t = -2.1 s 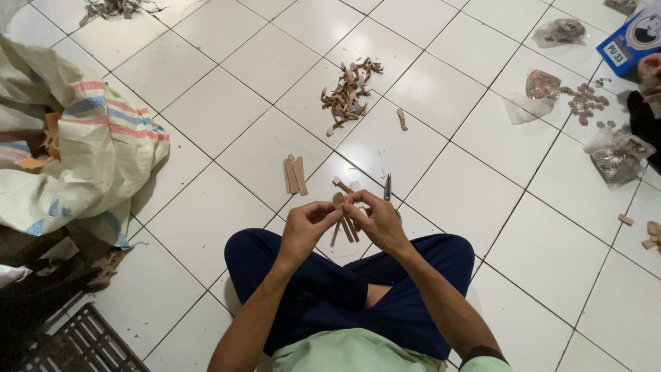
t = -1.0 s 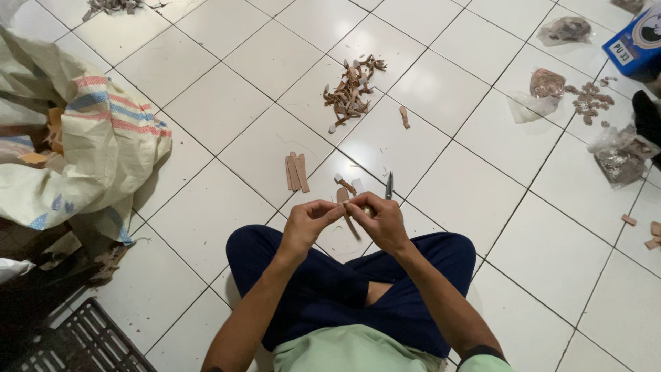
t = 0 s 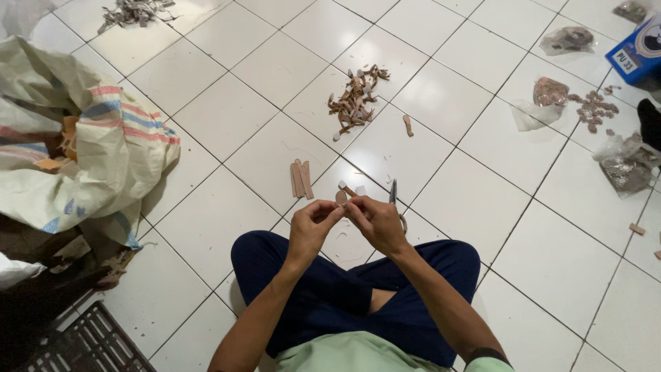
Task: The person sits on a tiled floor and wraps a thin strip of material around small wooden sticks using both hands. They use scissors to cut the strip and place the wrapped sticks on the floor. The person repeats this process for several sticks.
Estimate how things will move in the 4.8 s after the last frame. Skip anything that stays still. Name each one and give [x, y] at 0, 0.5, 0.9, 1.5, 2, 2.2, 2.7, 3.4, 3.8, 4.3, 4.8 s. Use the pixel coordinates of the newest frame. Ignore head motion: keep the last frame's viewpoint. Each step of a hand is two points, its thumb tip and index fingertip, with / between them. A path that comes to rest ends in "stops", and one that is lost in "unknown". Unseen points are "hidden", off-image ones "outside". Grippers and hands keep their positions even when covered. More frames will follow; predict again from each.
tan braided strip with a rounded end: [343, 207] [342, 202] [347, 201] [343, 192] [342, 196] [342, 188] [323, 183] [343, 193] [344, 188] [347, 190] [351, 191]
left hand: [342, 210]/[342, 209] [340, 205]/[341, 201] [344, 205]/[342, 205] [341, 197]/[340, 191] [341, 200]/[335, 195] [341, 192]/[337, 187] [324, 186]/[326, 182] [342, 197]/[341, 199] [344, 193]/[345, 192] [345, 194]/[348, 197] [350, 197]/[354, 191]
right hand: [348, 206]/[347, 203] [350, 205]/[348, 199] [351, 204]/[351, 198] [350, 194]/[353, 192] [346, 196]/[347, 199] [346, 183]/[342, 196] [404, 152]/[408, 150] [349, 200]/[347, 192] [352, 194]/[349, 189] [351, 193]/[352, 189] [357, 193]/[352, 191]

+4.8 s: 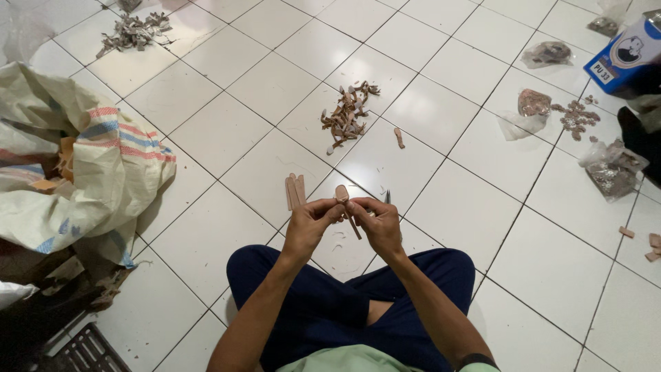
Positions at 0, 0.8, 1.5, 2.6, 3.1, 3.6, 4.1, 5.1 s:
left hand: [343, 208]/[347, 203] [340, 213]/[341, 209] [334, 209]/[334, 205] [341, 214]/[342, 212] [338, 208]/[338, 212] [338, 215]/[336, 211] [339, 216]/[342, 217] [339, 211]/[339, 211]
right hand: [350, 204]/[346, 202] [345, 199]/[341, 194] [345, 209]/[344, 200] [349, 200]/[345, 196] [344, 210]/[343, 202] [344, 216]/[345, 209] [348, 212]/[346, 215] [343, 213]/[343, 208]

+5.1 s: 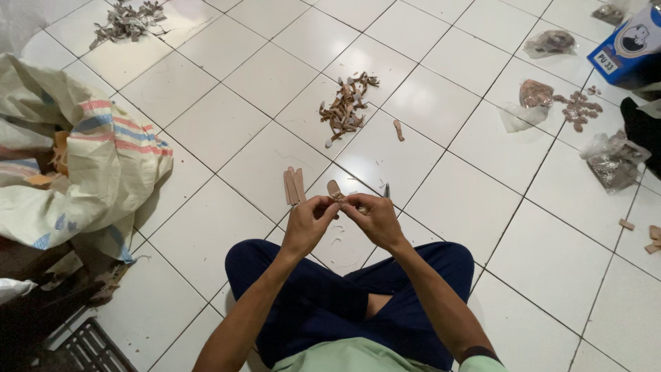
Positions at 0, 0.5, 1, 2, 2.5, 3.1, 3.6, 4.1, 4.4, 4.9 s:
right hand: [342, 207]/[342, 201] [339, 209]/[342, 205] [342, 199]/[340, 199] [341, 203]/[340, 196] [341, 204]/[340, 200] [340, 207]/[345, 208] [349, 205]/[342, 203] [347, 207]/[347, 201] [350, 202]/[346, 199] [338, 220]/[335, 209]

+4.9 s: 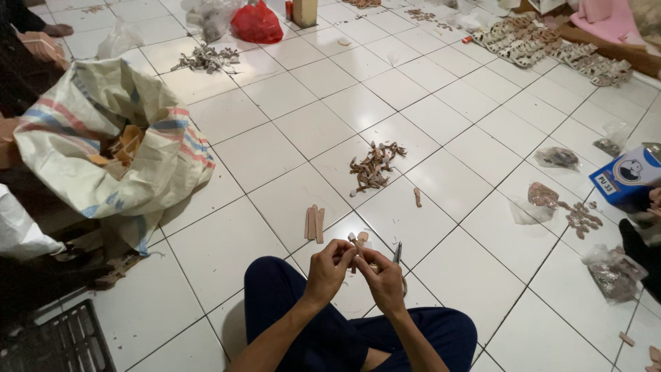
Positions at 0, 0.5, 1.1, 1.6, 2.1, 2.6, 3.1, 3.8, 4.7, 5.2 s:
tan braided strip with a rounded end: [359, 248] [359, 261] [381, 258] [378, 252] [372, 255] [372, 255] [371, 250] [370, 255] [373, 257] [323, 248]
left hand: [354, 249]/[353, 250] [357, 270]/[356, 266] [377, 262]/[377, 262] [376, 259]/[375, 259] [370, 266]/[370, 261] [369, 263]/[367, 260] [373, 258]/[373, 260] [371, 262]/[369, 266] [370, 264]/[367, 266] [325, 253]/[324, 254]
right hand: [358, 258]/[356, 248] [362, 270]/[362, 265] [381, 267]/[381, 259] [382, 266]/[380, 250] [375, 267]/[373, 257] [376, 265]/[377, 262] [378, 258]/[373, 261] [378, 266]/[377, 263] [372, 269]/[372, 265] [399, 50]/outside

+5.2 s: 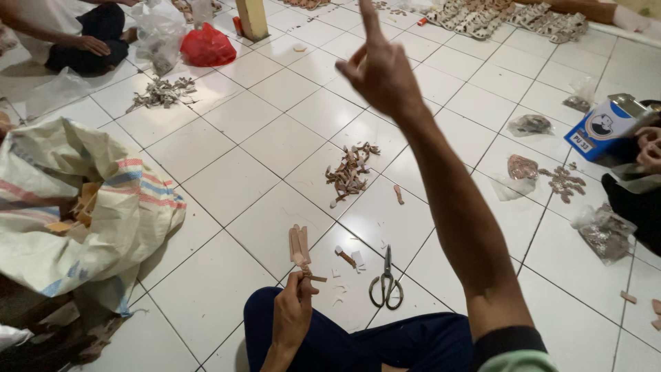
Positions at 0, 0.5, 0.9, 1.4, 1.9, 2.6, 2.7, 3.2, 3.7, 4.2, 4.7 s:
tan braided strip with a rounded end: [306, 273] [296, 272] [337, 262] [352, 262] [354, 275] [360, 279] [356, 273] [356, 274] stops
left hand: [308, 278]/[309, 278] [297, 279]/[302, 282] [336, 271]/[338, 272] [354, 271]/[352, 273] [353, 283]/[351, 289] [358, 288]/[353, 281] [355, 284]/[352, 277] [356, 285]/[357, 282] [350, 294]/[348, 288] [351, 288]/[352, 289] [357, 288]/[358, 286]
right hand: [338, 61]/outside [338, 46]/[347, 1] [340, 277]/[333, 267] [359, 275]/[357, 270] [358, 287]/[364, 285] [365, 289]/[361, 288] [361, 291]/[359, 284] [359, 285]/[357, 281] [357, 290]/[360, 287] [358, 286]/[357, 289] [360, 285]/[358, 282]

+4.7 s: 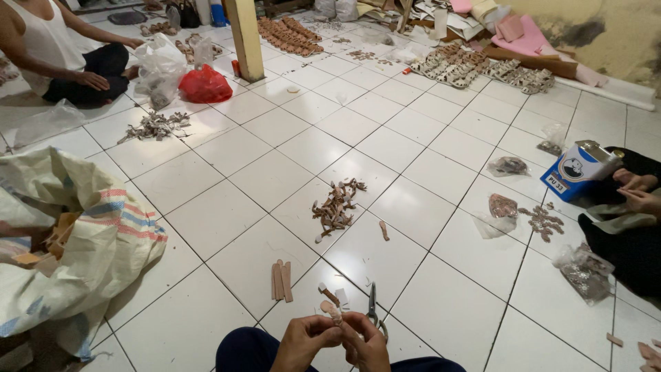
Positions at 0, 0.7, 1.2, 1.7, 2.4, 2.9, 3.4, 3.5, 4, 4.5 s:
tan braided strip with a rounded end: [336, 316] [363, 324] [341, 319] [351, 321] [308, 317] [294, 333] stops
left hand: [339, 327]/[340, 325] [354, 334]/[356, 332] [338, 333]/[336, 333] [347, 335]/[347, 334] [306, 325]/[310, 328] [297, 331]/[298, 332] stops
right hand: [343, 324]/[341, 321] [364, 328]/[363, 326] outside [444, 334]/[452, 320] [351, 219]/[376, 183] [387, 92]/[421, 40] [385, 87]/[416, 30] [387, 87]/[418, 29] [399, 89]/[433, 31] [397, 90]/[435, 32]

